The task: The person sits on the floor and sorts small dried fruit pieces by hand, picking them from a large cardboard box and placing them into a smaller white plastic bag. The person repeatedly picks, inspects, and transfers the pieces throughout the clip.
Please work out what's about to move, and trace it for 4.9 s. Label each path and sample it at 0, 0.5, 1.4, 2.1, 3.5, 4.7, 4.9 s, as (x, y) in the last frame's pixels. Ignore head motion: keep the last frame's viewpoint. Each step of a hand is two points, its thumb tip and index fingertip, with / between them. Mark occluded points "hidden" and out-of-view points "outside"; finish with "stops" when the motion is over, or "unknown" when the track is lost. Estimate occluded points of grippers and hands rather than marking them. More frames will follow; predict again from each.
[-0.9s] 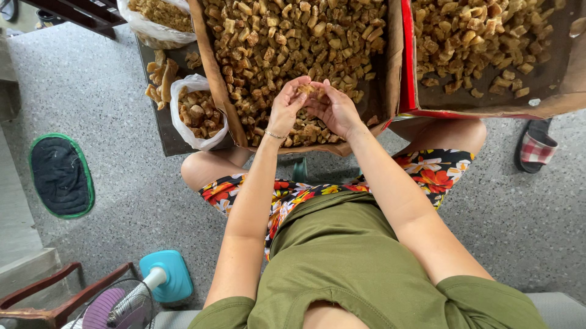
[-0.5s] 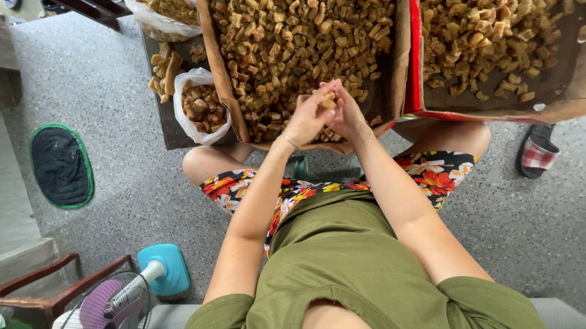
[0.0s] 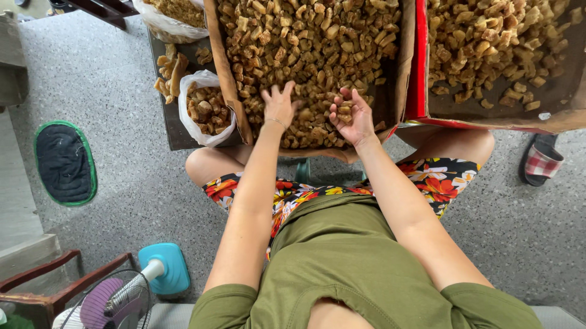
handful of golden-brown dried pieces: (344, 110) (346, 107) (334, 102) (328, 109) (325, 111) (333, 109) (340, 102)
small clump of golden-brown dried pieces: hidden (289, 92) hidden (315, 96) (309, 95) hidden hidden
left hand: (299, 104)/(292, 84) (287, 91)/(289, 81) (312, 98)/(315, 86) (317, 106)/(315, 86) (309, 102)/(312, 85) (335, 114)/(337, 99) (324, 94)/(324, 75)
right hand: (355, 90)/(343, 91) (359, 88)/(347, 85) (350, 80)/(329, 82) (327, 92)/(323, 93) (322, 94)/(318, 91) (350, 86)/(333, 86) (362, 79)/(336, 83)

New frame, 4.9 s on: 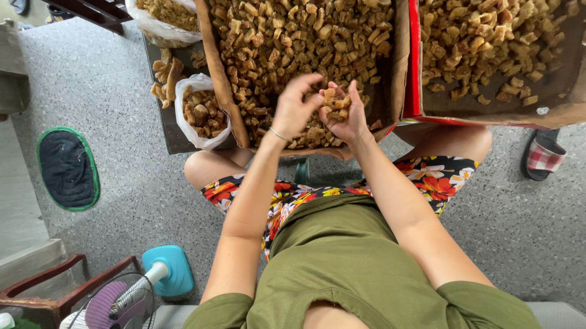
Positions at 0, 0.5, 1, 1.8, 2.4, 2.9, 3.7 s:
handful of golden-brown dried pieces: hidden hidden (289, 52) (309, 109) (295, 107) (311, 112) (306, 118)
left hand: (318, 97)/(318, 79) (271, 33)/(226, 0) (296, 67)/(286, 49) (321, 83)/(328, 80) (289, 86)/(299, 82) (311, 83)/(324, 81) (300, 103)/(307, 97)
right hand: (357, 81)/(331, 85) (360, 89)/(334, 89) (359, 82)/(335, 80) (354, 77)/(328, 75) (358, 81)/(336, 77) (347, 82)/(324, 84) outside

